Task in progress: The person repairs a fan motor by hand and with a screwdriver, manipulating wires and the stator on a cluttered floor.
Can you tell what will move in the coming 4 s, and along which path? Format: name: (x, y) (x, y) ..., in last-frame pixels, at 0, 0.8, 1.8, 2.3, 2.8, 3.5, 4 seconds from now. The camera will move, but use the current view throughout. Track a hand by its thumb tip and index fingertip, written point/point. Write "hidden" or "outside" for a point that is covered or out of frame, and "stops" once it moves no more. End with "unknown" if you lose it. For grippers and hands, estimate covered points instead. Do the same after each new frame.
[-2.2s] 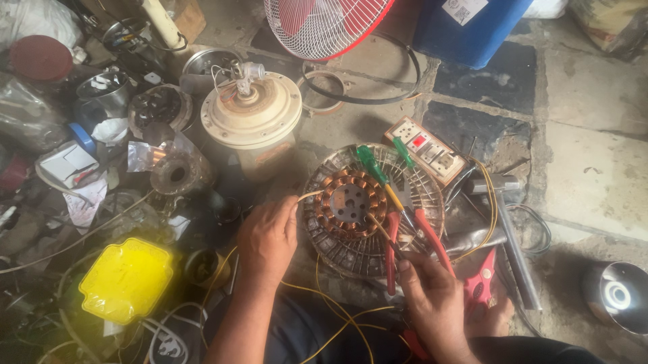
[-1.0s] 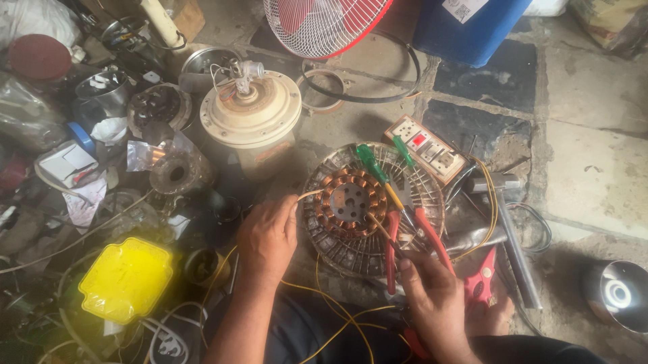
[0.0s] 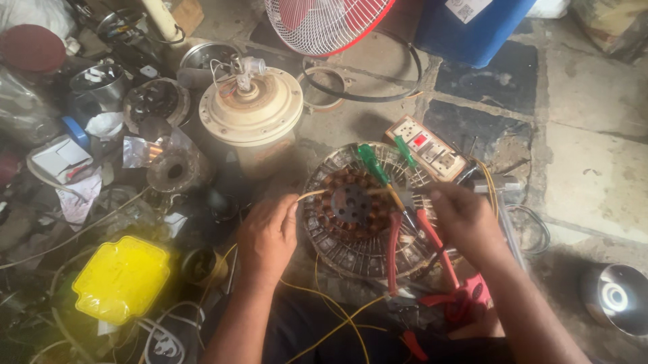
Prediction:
yellow test probe with yellow wire: (307, 195) (311, 192) (309, 191) (309, 191) (310, 191) (313, 186) (318, 183)
yellow test probe with black lead: (390, 190) (384, 203) stops
left hand: (294, 204)/(293, 196) (296, 202)/(295, 194) (296, 201)/(294, 193) (295, 201)/(295, 193) (296, 200)/(296, 194) (300, 198)/(300, 189) (304, 197)/(306, 185)
right hand: (438, 196)/(431, 188) (430, 196)/(422, 200) stops

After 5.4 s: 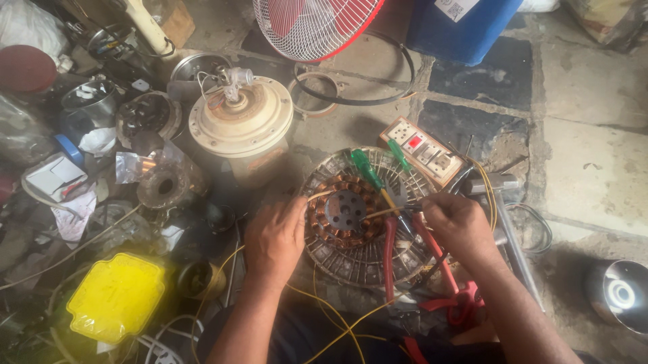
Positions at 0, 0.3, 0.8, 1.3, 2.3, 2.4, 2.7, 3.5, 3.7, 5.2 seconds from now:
yellow test probe with yellow wire: (316, 196) (315, 195) (313, 195) (313, 198) (302, 216) (302, 215) (302, 215) (294, 267) (304, 262) (281, 188)
green-handled screwdriver with yellow shaft: (377, 182) (377, 182) (377, 182) (377, 182) (377, 182) (377, 182) (377, 182) (377, 182) (377, 182) (370, 151)
left hand: (301, 211)/(302, 198) (301, 211)/(301, 199) (299, 212)/(301, 198) (300, 214)/(300, 201) (287, 228)/(287, 219) (287, 228)/(287, 219) (287, 230)/(288, 219) (288, 280)/(320, 276) (304, 284)/(323, 274) (290, 200)/(295, 198)
right hand: (429, 205)/(426, 203) (429, 205)/(426, 204) (431, 206)/(427, 203) (430, 207)/(427, 204) (430, 207)/(427, 204) (431, 207)/(427, 204) (431, 207)/(426, 205) (322, 315)/(326, 307) (316, 324)/(318, 317) (337, 189)/(349, 175)

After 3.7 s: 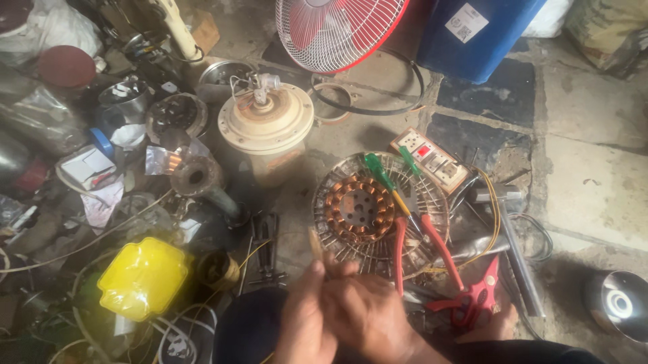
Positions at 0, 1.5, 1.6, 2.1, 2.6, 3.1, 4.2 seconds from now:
yellow test probe with yellow wire: (316, 246) (294, 181) stops
green-handled screwdriver with yellow shaft: (388, 183) (379, 150) (379, 151) (378, 152) (379, 153) (380, 154) (373, 153)
left hand: (315, 265)/(332, 257) (301, 192)/(306, 191) stops
right hand: (326, 300)/(330, 291) (346, 184)/(358, 172) (345, 185)/(356, 175) (343, 185)/(356, 176) (347, 182)/(356, 177) (344, 181)/(354, 176) (342, 187)/(351, 178)

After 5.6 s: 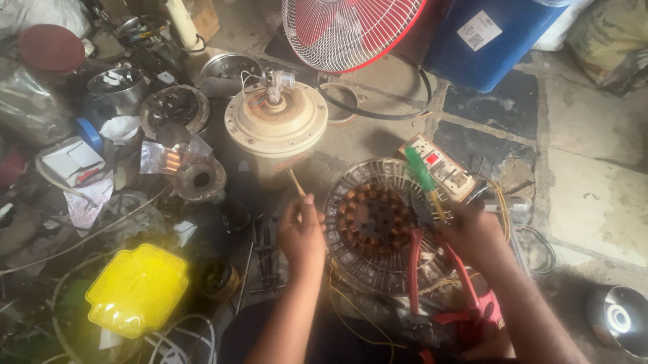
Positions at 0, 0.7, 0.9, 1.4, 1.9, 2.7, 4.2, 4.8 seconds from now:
yellow test probe with yellow wire: (298, 185) (373, 234) (349, 215) (348, 209) stops
yellow test probe with black lead: hidden hidden (442, 216) (431, 232) (426, 236) (415, 236) stops
left hand: (311, 200)/(316, 204) (375, 261)/(382, 254) (336, 233)/(338, 226) (338, 220)/(336, 212) stops
right hand: (440, 225)/(441, 203) (377, 298)/(381, 285) (463, 261)/(455, 245) (462, 257)/(452, 249) (453, 258)/(447, 247) (444, 259)/(438, 248) stops

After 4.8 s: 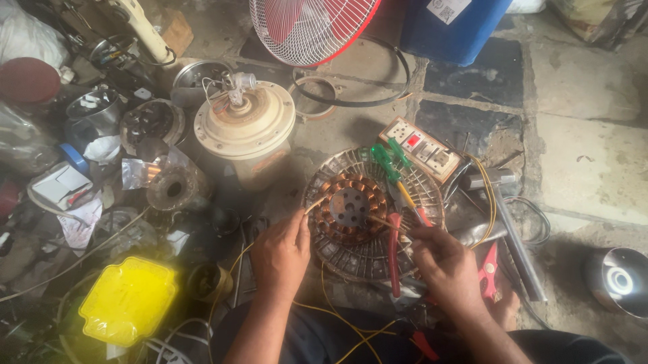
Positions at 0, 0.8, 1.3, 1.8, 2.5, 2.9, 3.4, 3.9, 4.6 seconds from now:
yellow test probe with black lead: (386, 223) (386, 224) (386, 224) (378, 232) (356, 232) (354, 230) (353, 215) stops
right hand: (418, 245)/(414, 235) (419, 246)/(415, 236) (419, 246)/(415, 235) (410, 251)/(406, 240) (389, 256)/(381, 232) (389, 257)/(381, 233) (385, 243)/(378, 223) stops

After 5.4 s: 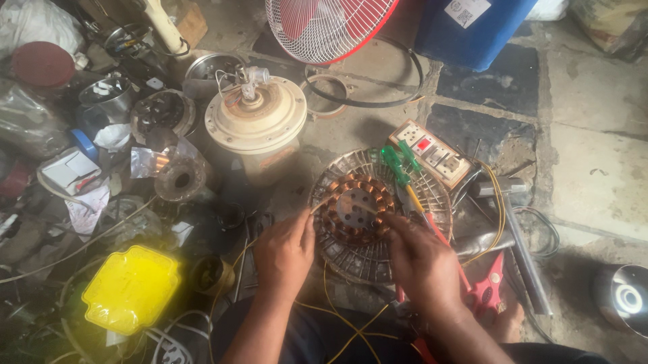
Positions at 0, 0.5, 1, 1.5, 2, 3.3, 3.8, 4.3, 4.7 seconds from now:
yellow test probe with yellow wire: (319, 205) (319, 219) (314, 220) (310, 226) (309, 226) (377, 334) (341, 301) (272, 198) (257, 200)
yellow test probe with black lead: (364, 209) (361, 205) (357, 210) (344, 238) (342, 238) (399, 341) (364, 297) (283, 201) (267, 202)
left hand: (310, 220)/(309, 210) (309, 232)/(308, 225) (304, 237)/(302, 230) (302, 239)/(300, 234) (302, 240)/(299, 231) outside/(389, 355) (363, 329)/(372, 324) (270, 214)/(284, 217) (261, 216)/(275, 219)
right hand: (396, 239)/(387, 218) (389, 230)/(384, 209) (376, 236)/(374, 220) (371, 256)/(367, 239) (368, 264)/(362, 245) outside/(409, 362) outside/(427, 352) (369, 248)/(364, 230) (376, 228)/(381, 220)

